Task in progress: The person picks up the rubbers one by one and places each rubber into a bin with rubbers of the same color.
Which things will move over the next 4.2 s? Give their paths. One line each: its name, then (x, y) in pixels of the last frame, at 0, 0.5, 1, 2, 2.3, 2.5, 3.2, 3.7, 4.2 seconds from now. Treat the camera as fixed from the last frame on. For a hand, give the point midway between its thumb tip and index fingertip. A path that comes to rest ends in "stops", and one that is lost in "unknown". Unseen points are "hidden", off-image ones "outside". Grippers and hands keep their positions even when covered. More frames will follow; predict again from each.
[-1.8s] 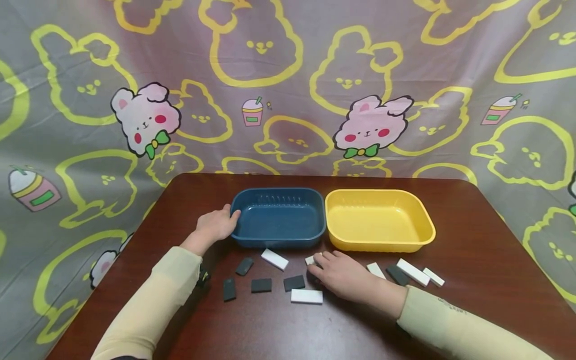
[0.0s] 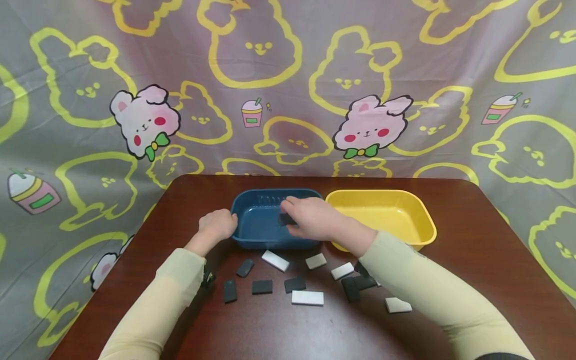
black rubber: (287, 218) (266, 202) (264, 206) (259, 212) stops
right hand: (284, 224) (263, 207) (268, 217) (265, 218) (263, 216) (261, 217) (271, 196) (288, 213) (293, 277)

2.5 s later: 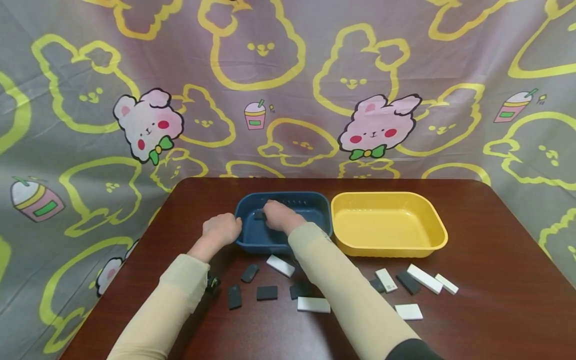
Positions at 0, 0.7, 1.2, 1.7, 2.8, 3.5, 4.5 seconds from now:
black rubber: (300, 291) (300, 291) (300, 291) (300, 291) (297, 291) (295, 285) (281, 206)
right hand: (265, 220) (276, 199) (292, 218) (299, 283) (298, 292) (296, 285) (280, 211)

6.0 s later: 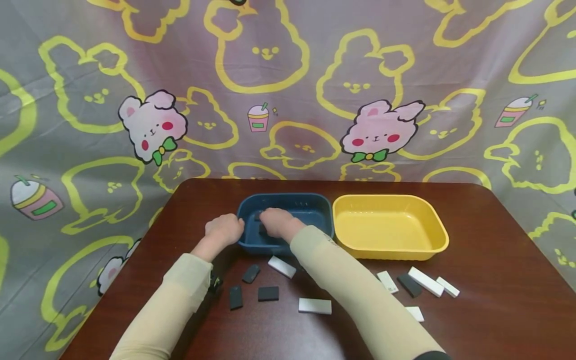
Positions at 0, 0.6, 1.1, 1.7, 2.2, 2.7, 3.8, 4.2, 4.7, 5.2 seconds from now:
right hand: (264, 227) (259, 229) (259, 230) (266, 217) (275, 214) (288, 234) (281, 273) (276, 269) (278, 273) (292, 265)

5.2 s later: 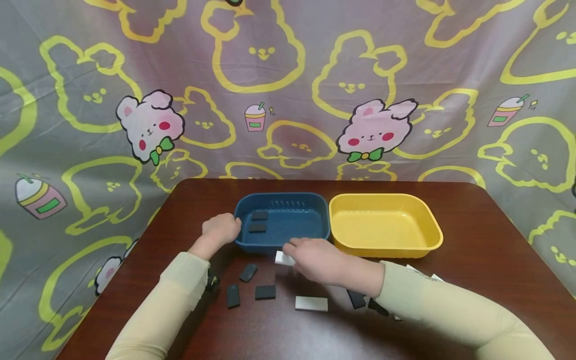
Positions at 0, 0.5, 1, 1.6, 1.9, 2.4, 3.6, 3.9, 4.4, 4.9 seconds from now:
long white rubber: (285, 259) (322, 215) (348, 200) (347, 217) stops
left hand: (235, 228) (235, 215) (292, 216) (339, 242) stops
right hand: (288, 263) (325, 224) (352, 204) (353, 214) (348, 215) (347, 214) (432, 262) (439, 279) (435, 285) (431, 283)

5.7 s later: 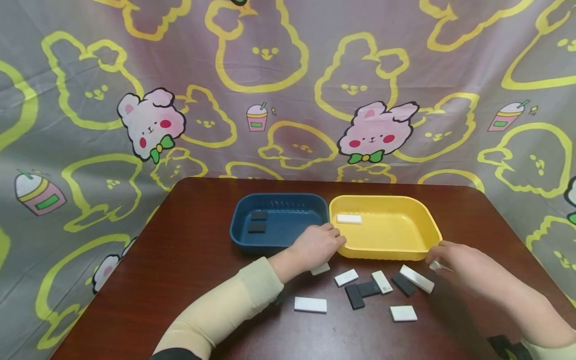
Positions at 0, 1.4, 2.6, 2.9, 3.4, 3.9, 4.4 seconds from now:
small white rubber: (436, 266) (352, 221) (346, 230) (351, 229) stops
right hand: (432, 272) (350, 222) (345, 229) (354, 226) (387, 224) (432, 240) (427, 273)

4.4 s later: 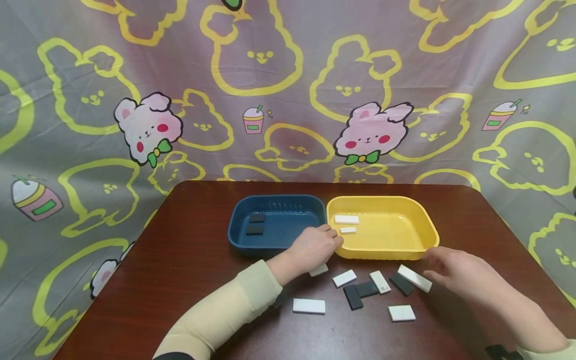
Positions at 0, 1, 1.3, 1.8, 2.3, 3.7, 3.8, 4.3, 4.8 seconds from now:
long white rubber: (414, 278) (414, 277) (414, 277) (425, 277) (427, 266) (382, 231) (380, 231) (358, 237) (353, 241)
right hand: (424, 271) (418, 285) (420, 285) (432, 282) (434, 273) (388, 237) (385, 237) (362, 240) (353, 243)

